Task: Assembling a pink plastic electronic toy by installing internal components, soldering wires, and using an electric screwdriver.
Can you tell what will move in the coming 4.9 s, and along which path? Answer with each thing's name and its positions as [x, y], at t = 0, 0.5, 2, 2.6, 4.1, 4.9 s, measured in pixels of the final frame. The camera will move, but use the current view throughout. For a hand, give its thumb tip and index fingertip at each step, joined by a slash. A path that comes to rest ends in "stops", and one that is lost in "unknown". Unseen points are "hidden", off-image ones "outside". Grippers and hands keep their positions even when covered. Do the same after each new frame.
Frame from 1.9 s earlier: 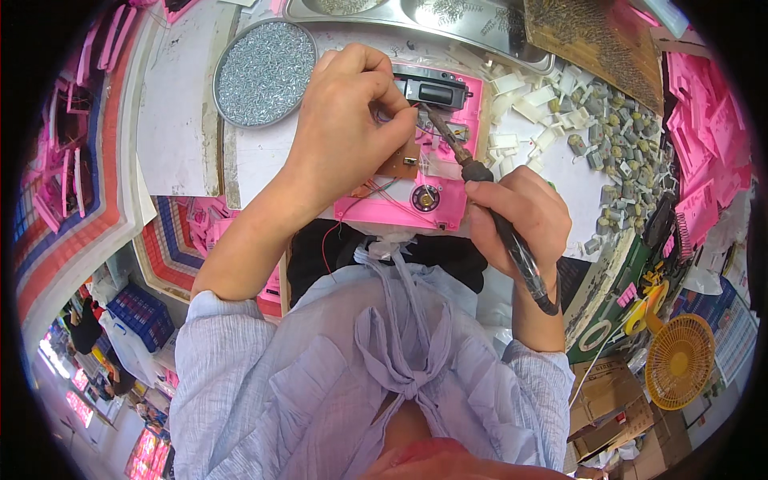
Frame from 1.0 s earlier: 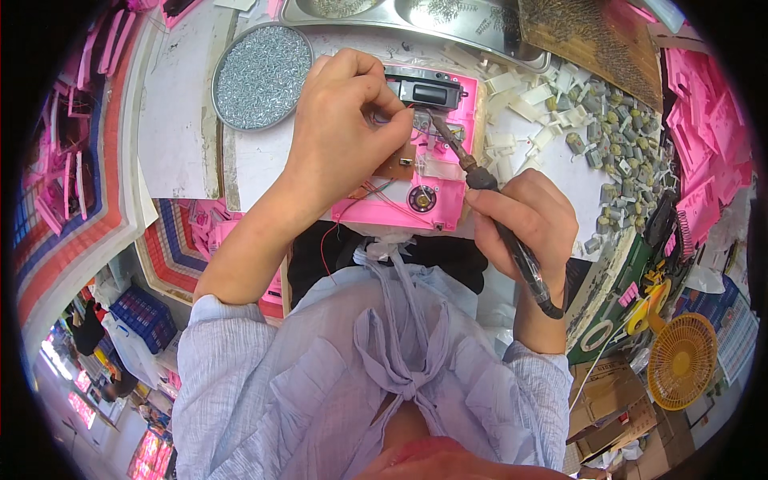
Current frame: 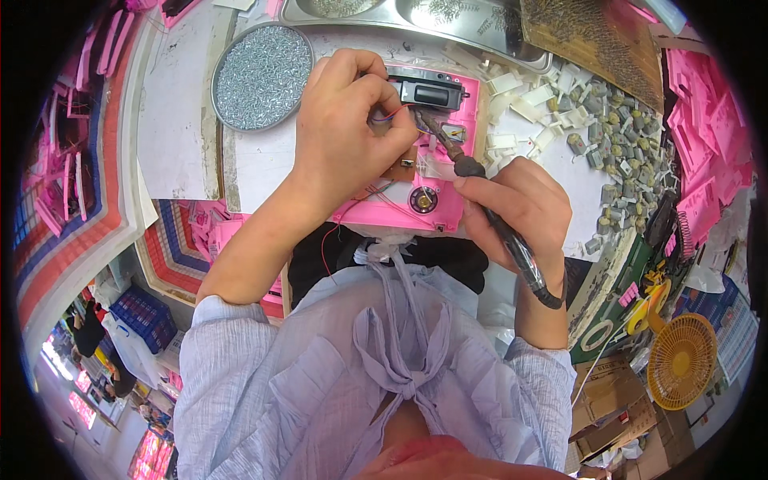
black soldering iron: [485, 202] [487, 204] [580, 238] [574, 232] [522, 257] [548, 250]
left hand: [392, 111]/[386, 104] [392, 112]/[386, 105] [417, 184]/[422, 172] [422, 175]/[427, 165] [407, 181]/[413, 170] [409, 183]/[425, 171]
right hand: [468, 201]/[465, 184] [467, 200]/[465, 183] [555, 230]/[568, 217] [549, 230]/[563, 213] [497, 254]/[494, 241] [528, 254]/[530, 241]

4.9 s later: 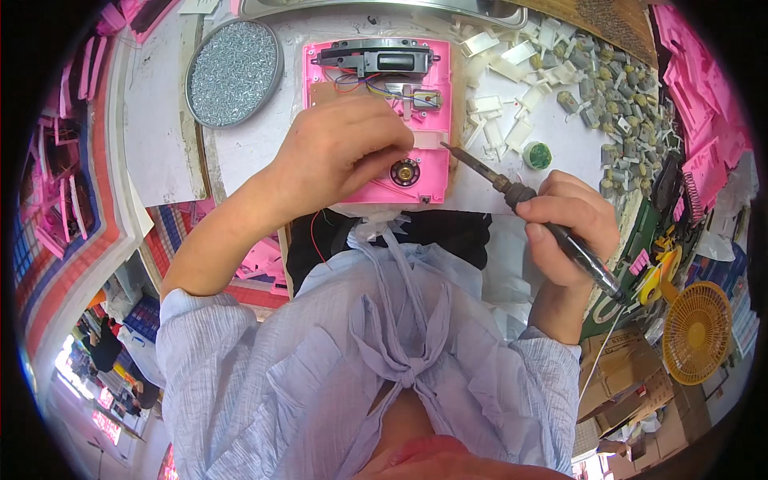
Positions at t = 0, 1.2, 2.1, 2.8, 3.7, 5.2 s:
black soldering iron: [538, 211] [582, 236] [691, 235] [695, 226] stops
left hand: [390, 157]/[404, 143] [391, 163]/[408, 149] [373, 163]/[390, 144] [374, 165]/[394, 146] [389, 165]/[402, 150] [364, 171]/[391, 151]
right hand: [524, 222]/[523, 205] [572, 247]/[575, 220] [700, 250]/[698, 236] [701, 245]/[698, 231] [412, 204]/[405, 178] [407, 184]/[412, 175]

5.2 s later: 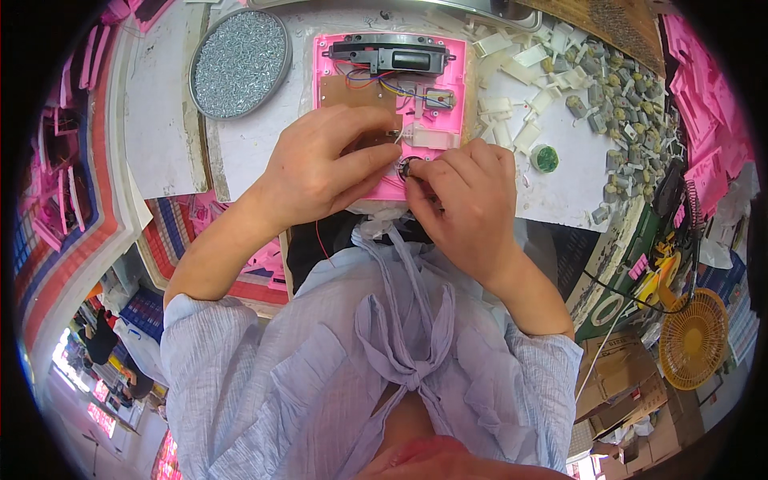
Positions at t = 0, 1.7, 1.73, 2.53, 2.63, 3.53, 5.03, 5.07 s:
left hand: [371, 168]/[400, 148] [404, 119]/[417, 104] [402, 119]/[414, 105] [401, 128]/[409, 107] [405, 127]/[411, 107] [456, 65]/[471, 35] [361, 130]/[338, 51] [362, 128]/[339, 49]
right hand: [415, 183]/[420, 173] [448, 101]/[467, 109] [447, 101]/[467, 109] [427, 123]/[438, 116] [435, 128]/[446, 122] unknown

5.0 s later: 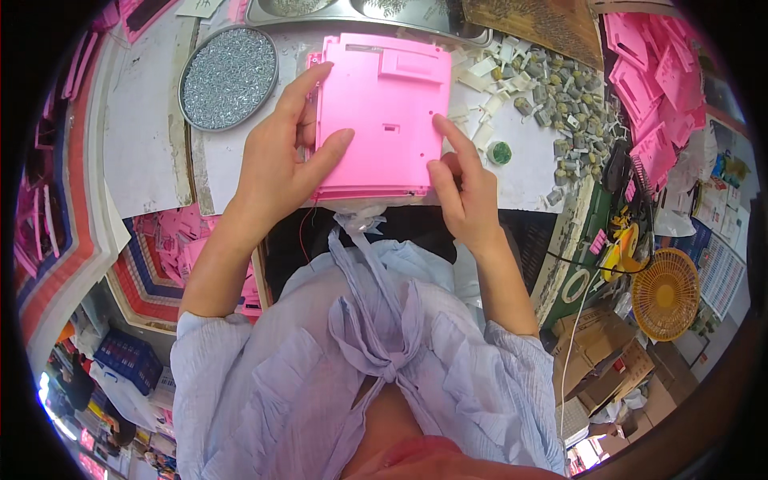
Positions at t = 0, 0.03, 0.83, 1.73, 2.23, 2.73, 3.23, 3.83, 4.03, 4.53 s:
pink plastic back cover: [380, 116] [380, 114] [371, 122] [342, 122] stops
left hand: [343, 136]/[325, 67] [345, 134]/[326, 66] [322, 145]/[303, 100] [224, 86]/[219, 89] [225, 75]/[213, 86] [245, 76]/[241, 81] [296, 92]/[293, 94] [318, 135]/[317, 140] [310, 110]/[309, 122] [292, 82]/[287, 88]
right hand: [428, 167]/[436, 122] [429, 164]/[438, 118] [412, 167]/[417, 114] [346, 75]/[367, 67] [237, 43]/[246, 39] [345, 2]/outside [425, 57]/[424, 49] [328, 125]/[323, 117] [365, 113]/[366, 98] [370, 114]/[364, 98]

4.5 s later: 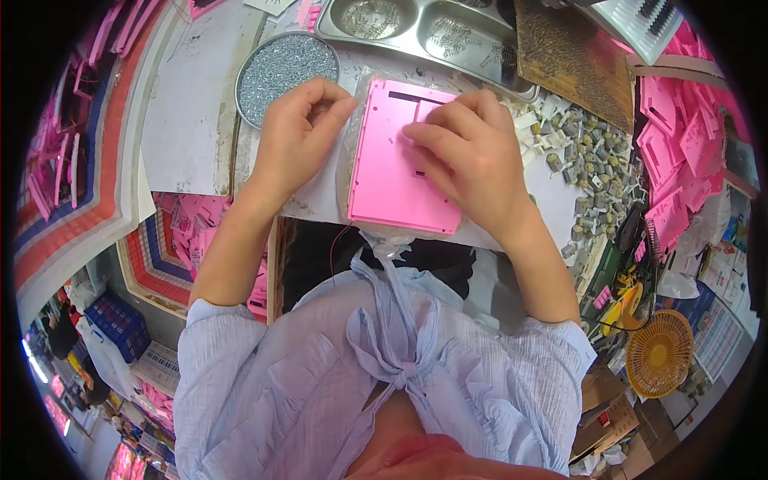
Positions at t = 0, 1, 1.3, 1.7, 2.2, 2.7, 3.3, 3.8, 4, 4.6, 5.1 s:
gray electric screwdriver: [631, 5] [631, 5] [631, 5] [631, 5] hidden hidden hidden hidden [631, 200] [553, 256] [626, 266]
left hand: [353, 104]/[346, 107] [319, 82]/[304, 81] [292, 97]/[286, 91] [291, 93]/[285, 93] [326, 118]/[322, 111] [424, 198]/[434, 188] [415, 206]/[432, 194] [414, 192]/[409, 186] [413, 191]/[416, 184] [380, 150]/[377, 131] [281, 80]/[274, 81]
right hand: [421, 152]/[418, 136] [417, 150]/[416, 141] [417, 152]/[411, 140] [401, 152]/[405, 148] [471, 161]/[477, 154] [467, 172]/[467, 161] [512, 188]/[518, 179] [623, 18]/outside [607, 196]/[553, 76] [558, 257]/[539, 156] [582, 277]/[582, 195]

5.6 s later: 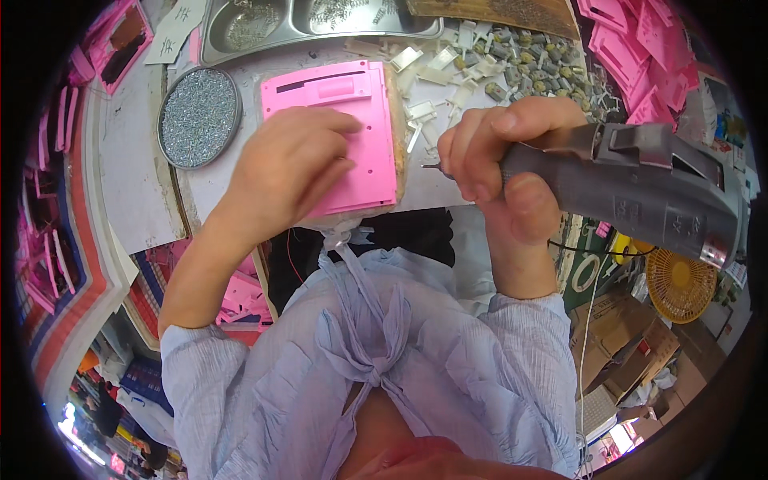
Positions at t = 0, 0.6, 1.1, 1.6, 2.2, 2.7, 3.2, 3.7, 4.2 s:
gray electric screwdriver: [600, 182] [513, 225] [428, 280] [399, 260] [394, 149] outside outside outside [267, 131]
left hand: [333, 158]/[327, 147] [342, 159]/[349, 140] [347, 154]/[366, 129] [347, 150]/[356, 131] [346, 154]/[352, 140] [349, 160]/[357, 139] [318, 139]/[321, 133] [324, 149]/[319, 148] [327, 149]/[327, 139]
right hand: [526, 191]/[496, 92] [475, 239]/[461, 152] [414, 272]/[415, 218] [410, 243]/[423, 214] [369, 151]/[389, 132] [371, 23]/[385, 19] outside [383, 1]/outside [342, 173]/[329, 125]

